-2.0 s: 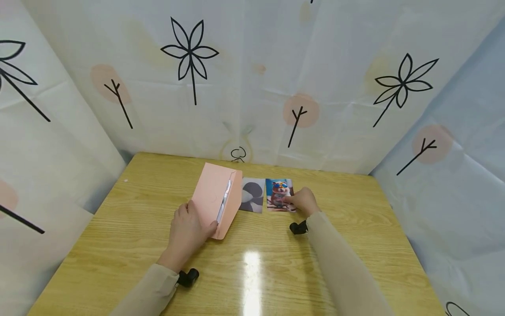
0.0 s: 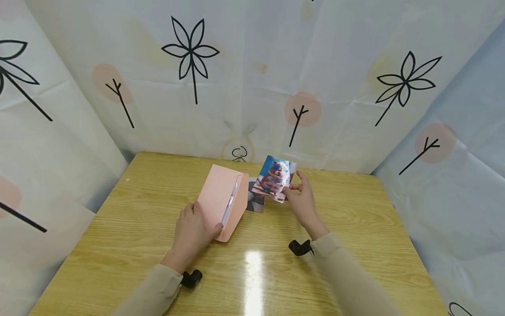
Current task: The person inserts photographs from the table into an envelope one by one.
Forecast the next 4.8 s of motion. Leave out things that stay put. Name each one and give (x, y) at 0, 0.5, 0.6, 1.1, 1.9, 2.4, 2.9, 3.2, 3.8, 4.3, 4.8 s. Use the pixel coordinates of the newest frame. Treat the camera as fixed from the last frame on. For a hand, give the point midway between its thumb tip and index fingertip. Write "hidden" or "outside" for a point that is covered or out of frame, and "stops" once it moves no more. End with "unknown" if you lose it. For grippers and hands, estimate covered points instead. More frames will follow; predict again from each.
colorful animal photograph: (275, 179) (254, 187) (253, 188) (247, 194) (238, 199) (235, 201) (235, 202) (235, 202) (232, 201) hidden hidden
right hand: (290, 178) (267, 184) (265, 185) (258, 191) (247, 195) (243, 197) (236, 201) (233, 203) (231, 202) (250, 190) (260, 187)

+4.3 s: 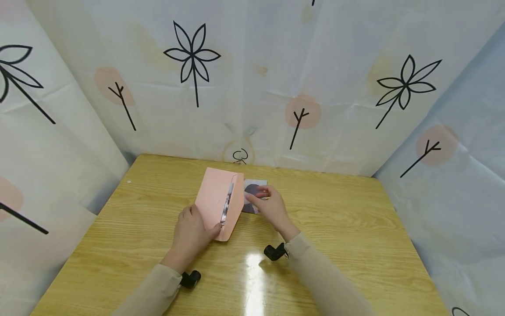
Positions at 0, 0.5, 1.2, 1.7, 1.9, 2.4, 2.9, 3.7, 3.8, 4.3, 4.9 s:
gray abstract photograph: (253, 195) (253, 195) (253, 195) (249, 196) (250, 196) (249, 194) (258, 197) (271, 185) (271, 183) (257, 186) (247, 191)
right hand: (251, 192) (261, 189) (260, 198) (259, 199) (259, 199) (261, 196) (272, 195) (287, 182) (288, 180) (277, 178) (268, 183)

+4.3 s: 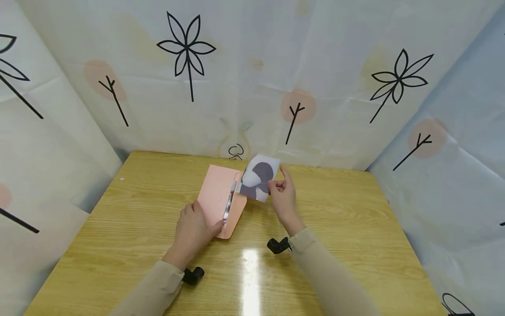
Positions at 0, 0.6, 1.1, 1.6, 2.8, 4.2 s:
gray abstract photograph: (258, 178) (250, 185) (247, 189) (246, 190) (238, 196) (229, 200)
right hand: (274, 173) (264, 178) (259, 184) (259, 185) (248, 190) (230, 200)

